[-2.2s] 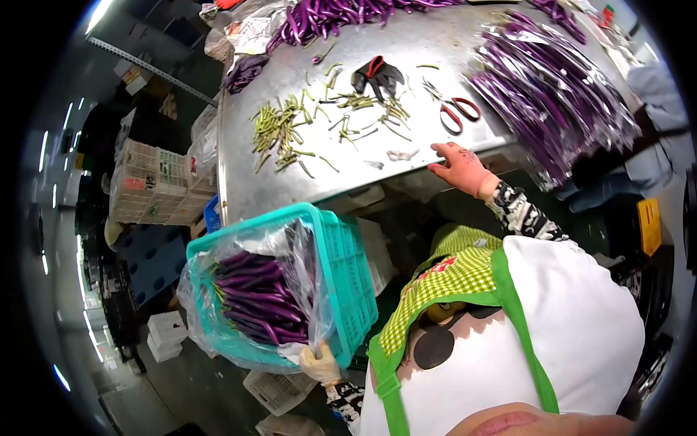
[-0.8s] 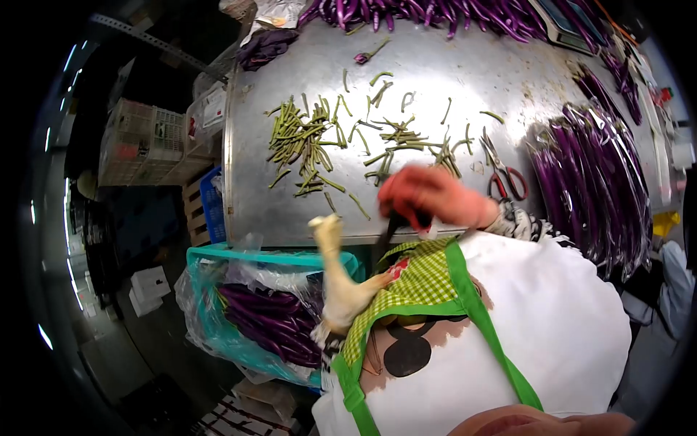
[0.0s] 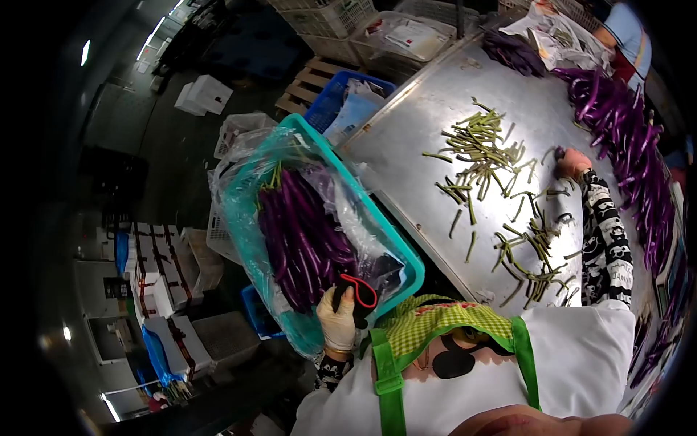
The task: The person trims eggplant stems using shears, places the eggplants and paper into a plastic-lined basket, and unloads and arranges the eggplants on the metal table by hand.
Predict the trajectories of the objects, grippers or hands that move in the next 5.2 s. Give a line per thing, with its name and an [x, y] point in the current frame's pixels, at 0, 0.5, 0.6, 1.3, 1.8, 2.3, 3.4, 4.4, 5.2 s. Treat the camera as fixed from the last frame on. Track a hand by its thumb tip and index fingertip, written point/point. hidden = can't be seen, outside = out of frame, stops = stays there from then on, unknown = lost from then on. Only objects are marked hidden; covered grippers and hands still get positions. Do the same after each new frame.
black glove with red cuff: [357, 296] [321, 298] [325, 296] hidden hidden [420, 312] [411, 303] [393, 293] [373, 303]
small eggplant end with stem: [560, 155] [440, 183] [439, 211] hidden hidden hidden hidden hidden hidden
pile of cut green stems: [490, 169] [490, 169] [490, 169] [490, 169] [490, 169] [490, 169] [479, 160] [464, 132] [444, 129]
left hand: [351, 288]/[351, 291] [331, 297]/[319, 279] [335, 295]/[326, 281] [357, 287]/[354, 294] [382, 292]/[379, 291] [402, 279]/[401, 270] [406, 293]/[406, 276] [398, 288]/[394, 273] [374, 297]/[371, 286]
right hand: [558, 156]/[566, 159] [444, 179]/[449, 187] [446, 215]/[449, 216] [222, 190]/[222, 145] [564, 272]/[578, 269] [551, 319]/[561, 319] [483, 216]/[509, 188] [411, 183]/[424, 147] [552, 168]/[573, 165]

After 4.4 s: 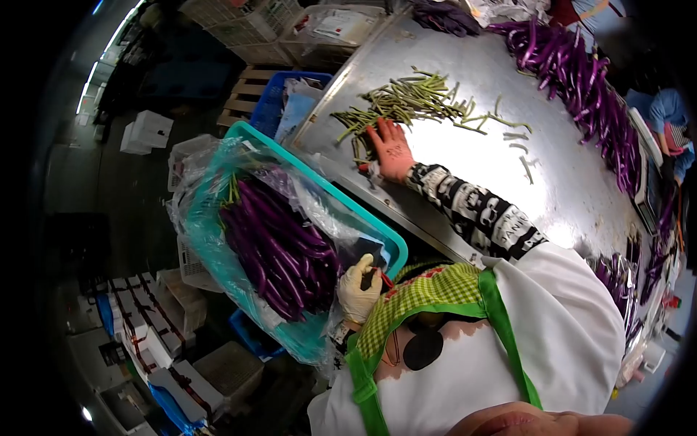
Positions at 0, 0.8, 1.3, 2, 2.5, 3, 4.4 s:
black glove with red cuff: [372, 277] [356, 294] [355, 294] [347, 293] [309, 315] [403, 280] hidden
pile of cut green stems: [408, 104] [388, 106] [373, 118] stops
left hand: [377, 271]/[369, 257] [356, 287]/[349, 276] [353, 288]/[347, 278] [349, 286]/[339, 279] [296, 308]/[295, 295] [311, 297]/[311, 282] [256, 251]/[232, 266]
right hand: [366, 164]/[371, 125] [505, 120]/[526, 113] [433, 86]/[439, 70] [493, 74]/[494, 63] [385, 186]/[368, 142] [441, 265]/[416, 253] [284, 235]/[280, 199]

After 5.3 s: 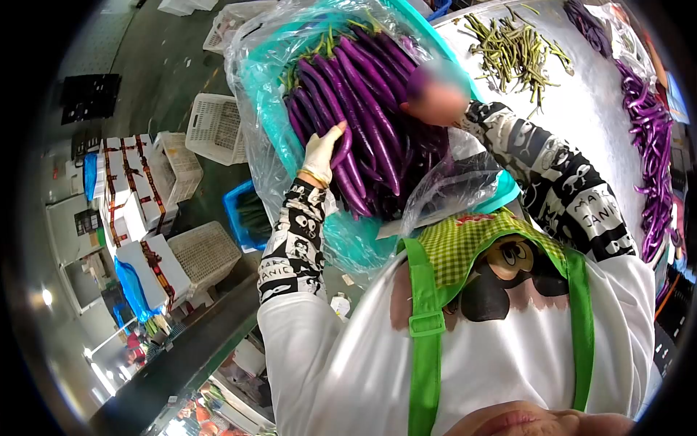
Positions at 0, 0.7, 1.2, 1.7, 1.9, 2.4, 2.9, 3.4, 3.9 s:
bunch of long purple eggplants: [362, 114] [364, 115] [358, 103] [361, 98] [375, 111] [403, 118] [466, 126] [617, 149] [587, 169]
left hand: [340, 121]/[333, 127] [327, 100]/[347, 104] [299, 96]/[343, 85] [323, 95]/[357, 86] [346, 125]/[372, 117] [385, 104]/[404, 100] [460, 131]/[459, 120] [588, 162]/[579, 152] [581, 135]/[571, 117]
right hand: [404, 108]/[429, 93] [406, 130]/[395, 95] [391, 99]/[376, 82] [383, 94]/[374, 93] [405, 116]/[394, 117] [414, 113]/[401, 120] [534, 205]/[500, 152] [612, 211]/[607, 180] [585, 206]/[577, 195]

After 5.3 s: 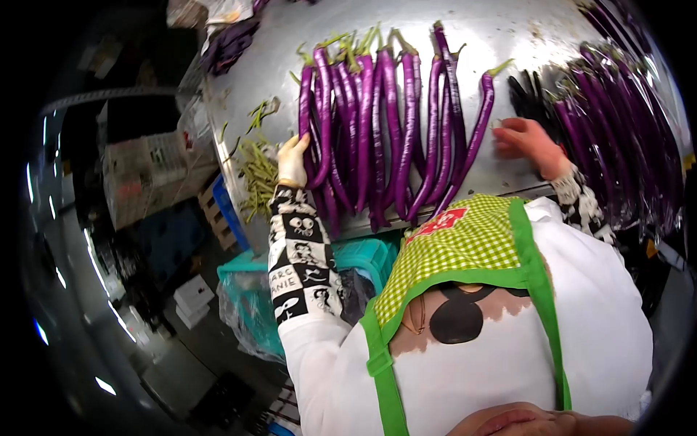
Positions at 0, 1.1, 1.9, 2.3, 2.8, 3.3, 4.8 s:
bunch of long purple eggplants: [381, 131] [421, 133] stops
thin dark purple eggplant: hidden hidden hidden hidden [255, 127] [261, 145] [261, 145]
pair of purple eggplants: hidden [375, 65] [358, 82] [358, 82] [358, 82] [363, 76] [327, 64]
left hand: [307, 135]/[310, 131] [352, 84]/[339, 70] [388, 157]/[366, 154] [388, 159]/[374, 157] [270, 169]/[263, 170] [326, 113]/[308, 95] [325, 100]/[314, 83]
right hand: [502, 130]/[501, 128] [469, 179]/[458, 175] [464, 184]/[453, 178] [471, 198]/[456, 177] [464, 174]/[456, 185] [468, 187]/[456, 181] [481, 207]/[463, 190]

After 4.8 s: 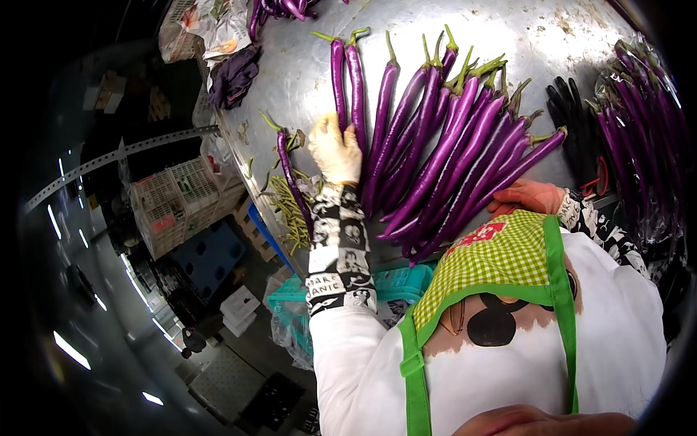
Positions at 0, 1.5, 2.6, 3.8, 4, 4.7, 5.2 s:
bunch of long purple eggplants: [455, 150] [461, 157] [465, 159] [437, 146] stops
long scarred purple eggplant: hidden hidden [430, 114] [430, 114] [430, 114] [401, 115] [337, 181]
slender purple eggplant: hidden hidden [448, 134] [411, 117] [356, 101] [366, 93] hidden
left hand: [352, 127]/[337, 112] [405, 164]/[394, 127] [453, 186]/[429, 140] [376, 161]/[369, 139] [354, 153]/[343, 136] [369, 148]/[366, 136] [338, 193]/[324, 187]
right hand: [513, 215]/[496, 199] [516, 208]/[498, 197] [505, 191]/[496, 204] [503, 190]/[496, 204] [504, 190]/[497, 205] [507, 200]/[495, 199] [514, 215]/[500, 197]

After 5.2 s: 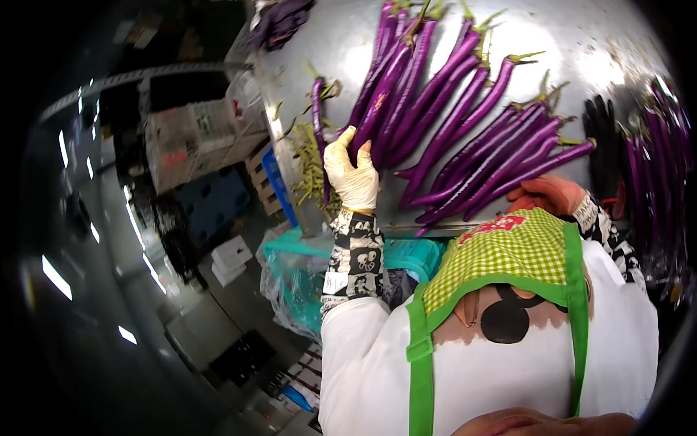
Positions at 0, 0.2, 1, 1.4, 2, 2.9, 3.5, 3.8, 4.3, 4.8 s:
long scarred purple eggplant: [372, 114] [300, 142] [301, 143] [300, 159] [297, 163] [307, 184] [343, 154] [353, 149] [401, 134] [376, 125]
left hand: [363, 142]/[350, 132] [317, 164]/[304, 164] [306, 154]/[299, 151] [300, 152]/[311, 145] [299, 156]/[309, 135] [317, 178]/[344, 154] [326, 177]/[347, 152] [340, 170]/[346, 152] [396, 165]/[390, 152] [365, 153]/[355, 135]
right hand: [534, 210]/[525, 187] [533, 208]/[519, 181] [533, 208]/[522, 188] [534, 211]/[519, 188] [529, 183]/[512, 194] [532, 207]/[520, 186] [534, 203]/[522, 185] [530, 201]/[521, 196] [613, 205]/[630, 186] [604, 207]/[616, 193]

